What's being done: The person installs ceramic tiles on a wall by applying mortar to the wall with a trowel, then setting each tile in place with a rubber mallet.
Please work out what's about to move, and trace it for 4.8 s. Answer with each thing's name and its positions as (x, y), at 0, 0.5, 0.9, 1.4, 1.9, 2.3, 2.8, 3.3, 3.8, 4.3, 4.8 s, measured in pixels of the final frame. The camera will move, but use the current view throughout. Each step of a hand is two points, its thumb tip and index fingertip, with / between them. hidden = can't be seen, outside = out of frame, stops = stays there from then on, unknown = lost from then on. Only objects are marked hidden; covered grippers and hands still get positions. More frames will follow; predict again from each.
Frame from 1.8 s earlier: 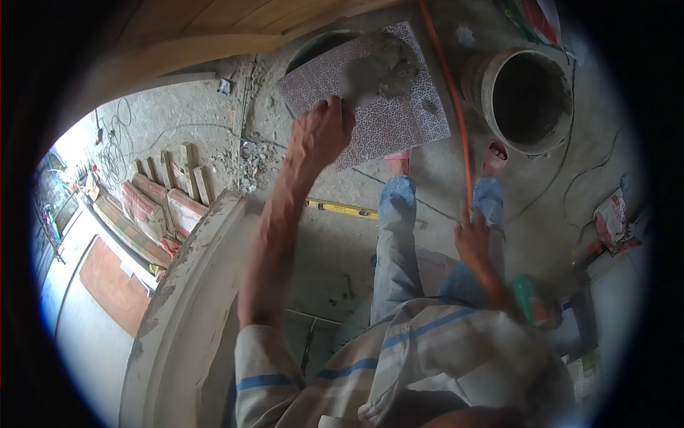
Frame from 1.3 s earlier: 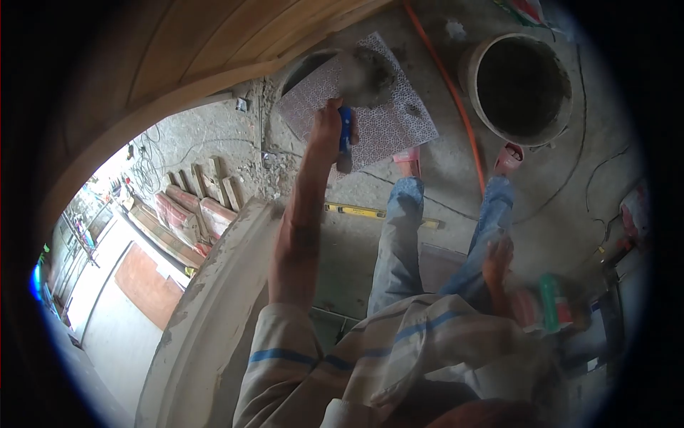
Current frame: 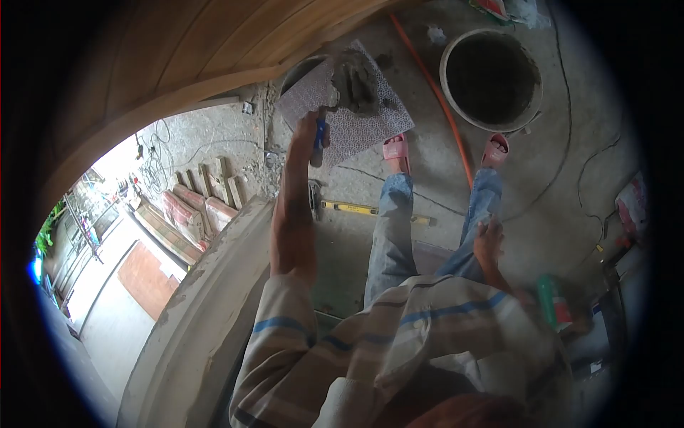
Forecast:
blue-handled trowel: (327, 111) (376, 136) (356, 117) (389, 152) (418, 137) (470, 64) (470, 96) (478, 78) (493, 92) (502, 93) (419, 116)
left hand: (319, 115)/(330, 130) (373, 148)/(375, 171) (360, 129)/(354, 131) (389, 154)/(389, 163) (415, 152)/(406, 157) (472, 78)/(468, 78) (473, 101)/(466, 105) (478, 81)/(470, 78) (498, 96)/(493, 97) (498, 102)/(492, 110) (414, 129)/(414, 137)
right hand: (479, 225)/(494, 216) (485, 222)/(500, 213) (491, 220)/(505, 211) (498, 215)/(510, 207) (511, 213)/(524, 205) (532, 213)/(539, 207) (537, 202)/(545, 194) (535, 204)/(543, 198) (535, 209)/(542, 202) (519, 217)/(529, 209) (502, 221)/(514, 213)

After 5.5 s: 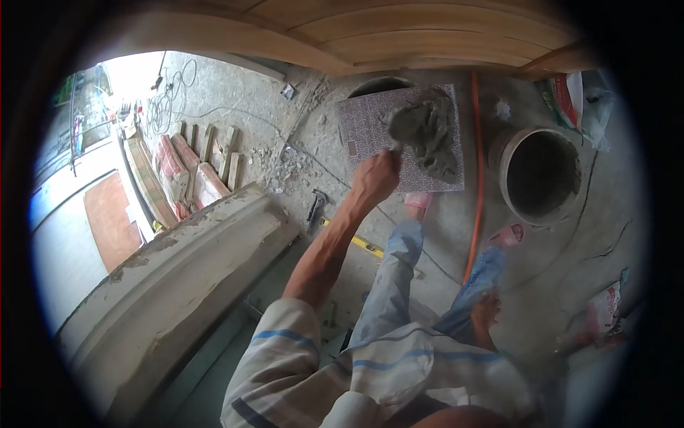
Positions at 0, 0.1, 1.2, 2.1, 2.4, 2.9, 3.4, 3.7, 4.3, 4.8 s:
blue-handled trowel: (399, 148) (400, 141) (365, 128) (322, 140) (351, 157) (335, 138) (335, 139) (353, 185) (341, 193) (358, 197)
left hand: (395, 157)/(386, 158) (398, 151)/(391, 152) (367, 138)/(357, 149) (322, 148)/(314, 156) (343, 156)/(356, 161) (331, 130)/(336, 148) (331, 134)/(335, 152) (348, 197)/(342, 196) (340, 193)/(343, 208) (359, 208)/(351, 211)
right hand: (485, 294)/(498, 291) (481, 293)/(494, 290) (465, 295)/(478, 290) (471, 291)/(485, 287) stops

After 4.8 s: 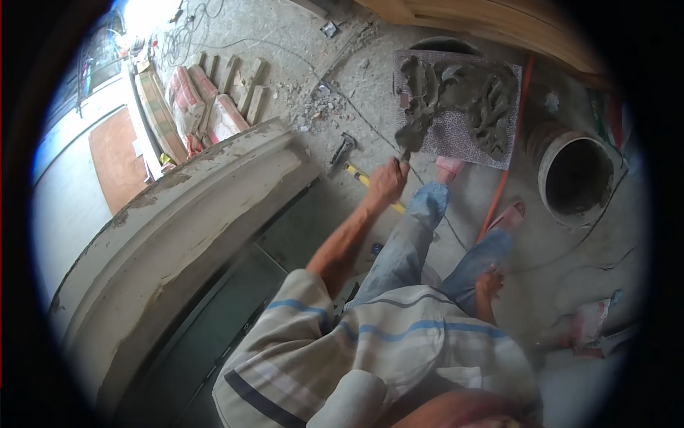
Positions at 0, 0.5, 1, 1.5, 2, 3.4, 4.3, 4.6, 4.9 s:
blue-handled trowel: (406, 153) (398, 134) (404, 141) (435, 139) (492, 193) (569, 207) (575, 215) (570, 217) (471, 176)
left hand: (405, 165)/(396, 166) (397, 133)/(397, 152) (411, 142)/(400, 155) (432, 148)/(427, 153) (489, 211)/(475, 207) (566, 213)/(560, 208) (574, 218)/(566, 214) (562, 219)/(554, 216) (474, 194)/(462, 196)

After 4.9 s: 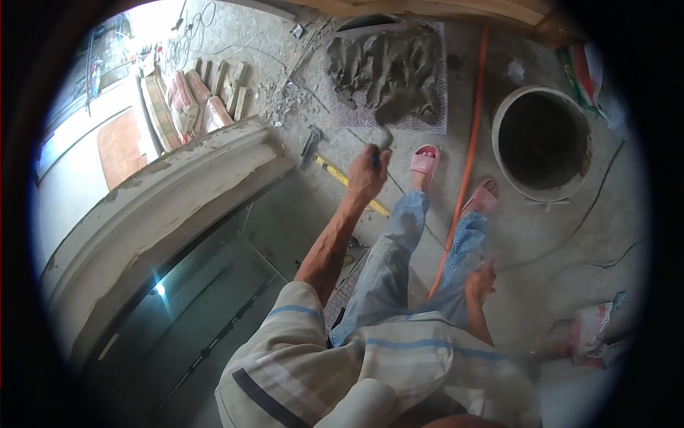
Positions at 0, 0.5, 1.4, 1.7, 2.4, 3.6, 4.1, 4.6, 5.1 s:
blue-handled trowel: (385, 136) (350, 108) (375, 119) (347, 104) (364, 121) (334, 126) (316, 140) (311, 110) (319, 118)
left hand: (389, 155)/(377, 159) (354, 118)/(345, 127) (374, 138)/(370, 142) (346, 111)/(343, 123) (366, 135)/(361, 134) (334, 138)/(327, 139) (316, 145)/(315, 152) (309, 109)/(309, 127) (309, 114)/(321, 126)
right hand: (481, 265)/(495, 255) (471, 260)/(485, 248) (459, 260)/(475, 247) (458, 261)/(476, 249) (458, 261)/(473, 248) (460, 260)/(475, 250) (463, 257)/(477, 247) (463, 258)/(477, 248) (479, 248)/(496, 240)

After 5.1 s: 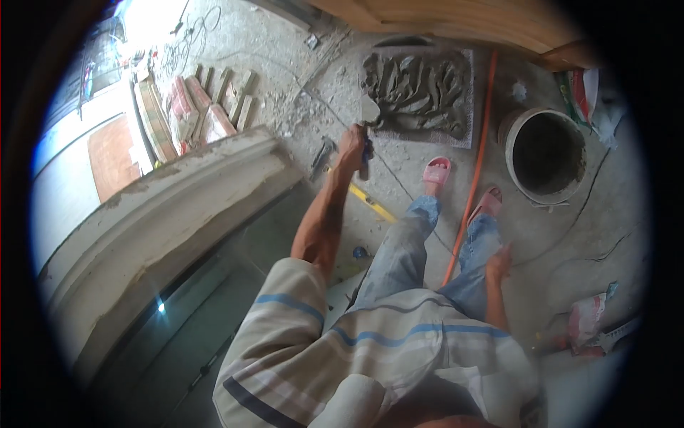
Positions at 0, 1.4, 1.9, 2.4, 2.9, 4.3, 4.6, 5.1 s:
blue-handled trowel: (366, 128) (566, 162) hidden hidden hidden hidden hidden hidden
large ceramic tile: (418, 94) (418, 94) (416, 93) (413, 91) (324, 211) (225, 354) (224, 365) (225, 365)
left hand: (358, 124)/(367, 137) (537, 215)/(538, 201) (354, 112)/(358, 105) (353, 87)/(360, 96) (292, 253)/(313, 241) (246, 379)/(251, 371) (249, 387)/(249, 378) (240, 388)/(241, 380)
right hand: (499, 247)/(512, 239) (519, 242)/(527, 233) (481, 106)/(487, 105) (482, 78)/(470, 83) (347, 129)/(355, 141) (194, 325)/(206, 335) (195, 348)/(206, 348) (217, 354)/(226, 359)

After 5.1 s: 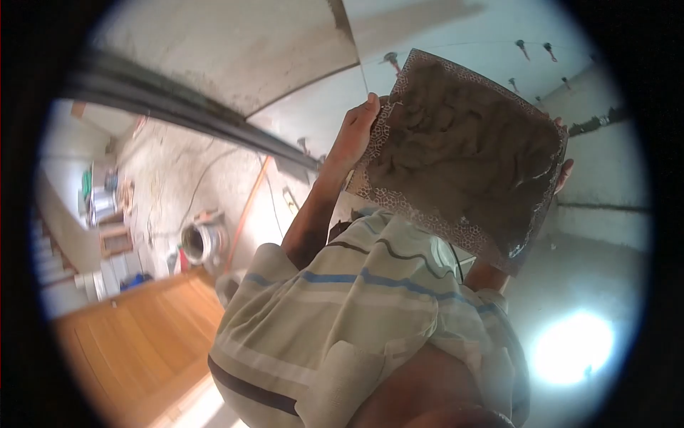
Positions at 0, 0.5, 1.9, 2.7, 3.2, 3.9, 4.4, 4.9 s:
large ceramic tile: (463, 156) (391, 208) (265, 92) (267, 88) (265, 85) (277, 75) (281, 66) (272, 67)
left hand: (374, 100)/(397, 113) (296, 225)/(301, 204) (201, 126)/(201, 133) (203, 124)/(206, 128) (201, 123)/(205, 128) (198, 121)/(202, 118) (200, 111)/(204, 116) (197, 110)/(202, 110)
right hand: (541, 164)/(521, 140) (454, 119)/(434, 110) (363, 52)/(352, 50) (359, 53)/(349, 49) (357, 52)/(347, 48) (362, 54)/(347, 48) (360, 53)/(345, 60) (344, 58)/(341, 56)

